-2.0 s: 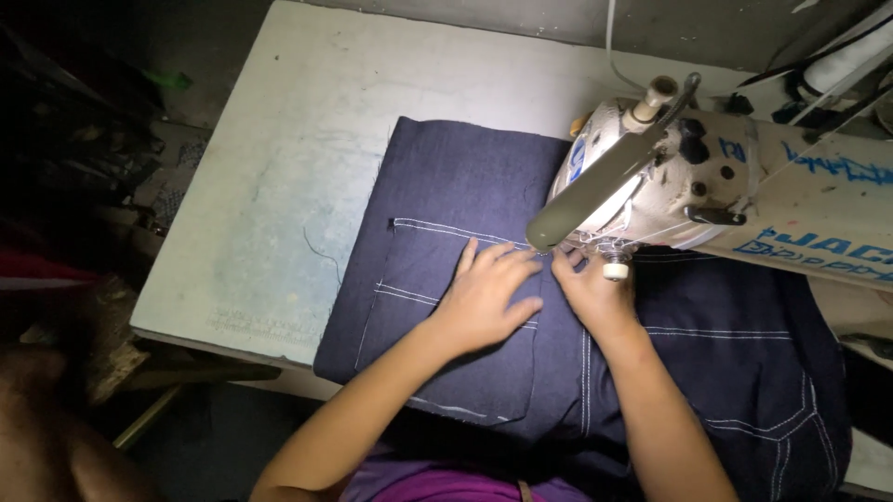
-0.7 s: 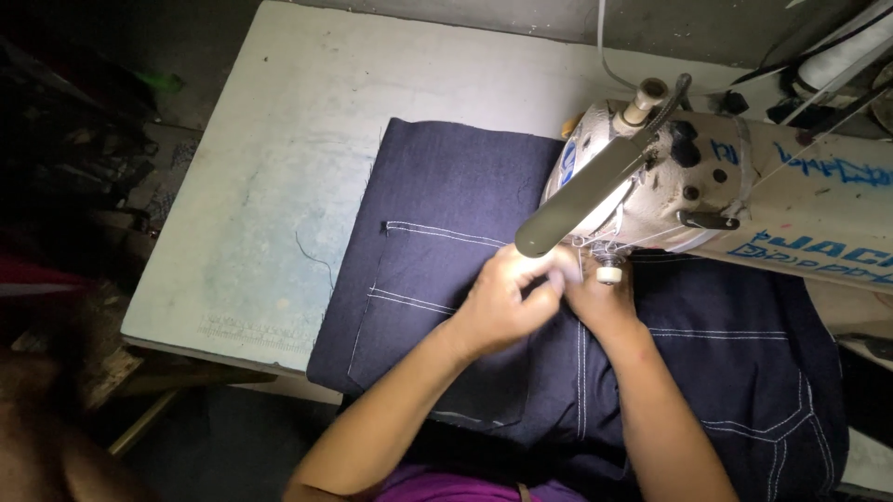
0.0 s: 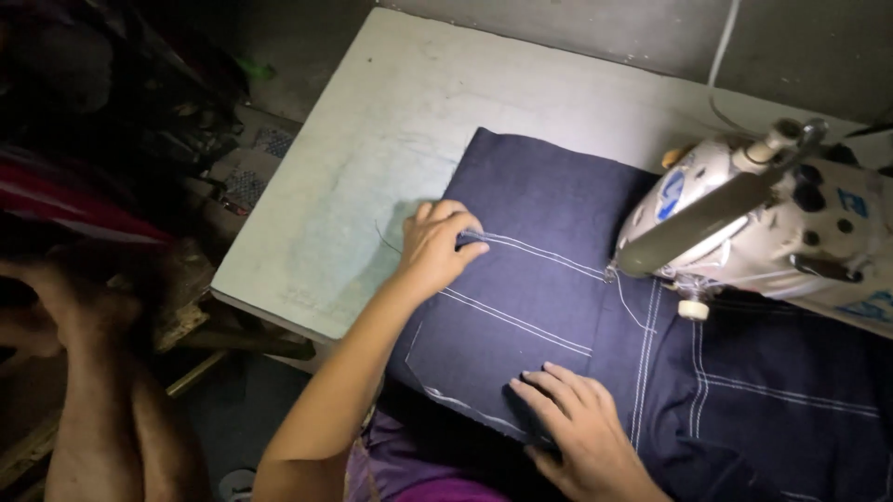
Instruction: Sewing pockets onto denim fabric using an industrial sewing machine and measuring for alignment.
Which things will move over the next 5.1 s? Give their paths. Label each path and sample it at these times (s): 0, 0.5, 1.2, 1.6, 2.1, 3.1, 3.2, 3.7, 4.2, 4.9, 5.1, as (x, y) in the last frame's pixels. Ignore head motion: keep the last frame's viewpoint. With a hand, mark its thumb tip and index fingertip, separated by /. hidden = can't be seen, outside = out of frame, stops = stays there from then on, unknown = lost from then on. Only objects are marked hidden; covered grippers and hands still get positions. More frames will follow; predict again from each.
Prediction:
left hand: (485, 247)/(479, 235) (473, 246)/(458, 222) (591, 350)/(604, 304) (595, 364)/(606, 307) (599, 357)/(601, 299) unknown
right hand: (543, 456)/(518, 388) (535, 426)/(522, 412) (545, 441)/(531, 421) (778, 470)/outside (799, 464)/(804, 434) (803, 453)/(801, 433) (804, 454)/(802, 433) (800, 451)/(800, 441) (804, 455)/(803, 434) (820, 471)/(803, 434) (689, 429)/(667, 394)

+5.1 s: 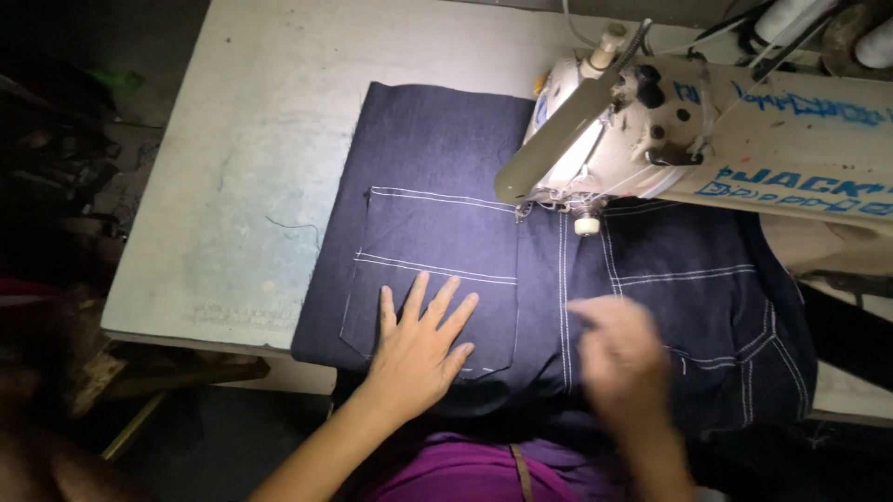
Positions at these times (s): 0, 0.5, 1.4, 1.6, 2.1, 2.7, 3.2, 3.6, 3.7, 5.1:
dark blue denim garment with white-stitched pockets: (550, 268) (548, 271) (550, 263) (550, 254) (548, 248) (549, 250) (551, 231) stops
left hand: (472, 347)/(475, 297) (487, 282)/(507, 255) (501, 311)/(514, 270) (502, 292)/(515, 254) (495, 269)/(514, 242) (498, 313)/(516, 280) (501, 282)/(520, 251) (501, 270)/(519, 239) (501, 271)/(520, 239) (487, 301)/(486, 283)
right hand: (601, 331)/(578, 305) (497, 313)/(519, 287) (658, 361)/(647, 328) (660, 342)/(649, 312) (523, 297)/(524, 284) (607, 336)/(625, 295) (661, 302)/(655, 281) (559, 275)/(546, 261) (541, 276)/(529, 260) (514, 286)/(513, 278)

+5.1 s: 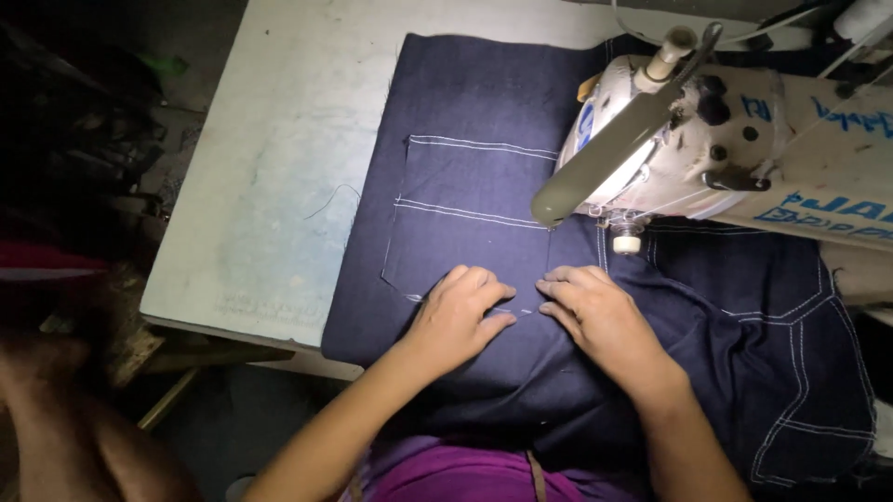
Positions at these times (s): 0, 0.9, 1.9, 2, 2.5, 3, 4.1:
dark blue denim garment with white-stitched pockets: (586, 243) (590, 244) (593, 249) (594, 248) (585, 245) (584, 206) (577, 194)
left hand: (513, 318)/(512, 298) (511, 299)/(538, 288) (515, 300)/(543, 290) (519, 303)/(542, 291) (516, 303)/(535, 283) (517, 260)/(539, 244) (484, 148)/(487, 116)
right hand: (542, 304)/(541, 295) (621, 368)/(622, 342) (638, 342)/(638, 312) (643, 344)/(645, 319) (655, 362)/(630, 322) (660, 306)/(635, 274) (626, 390)/(675, 330)

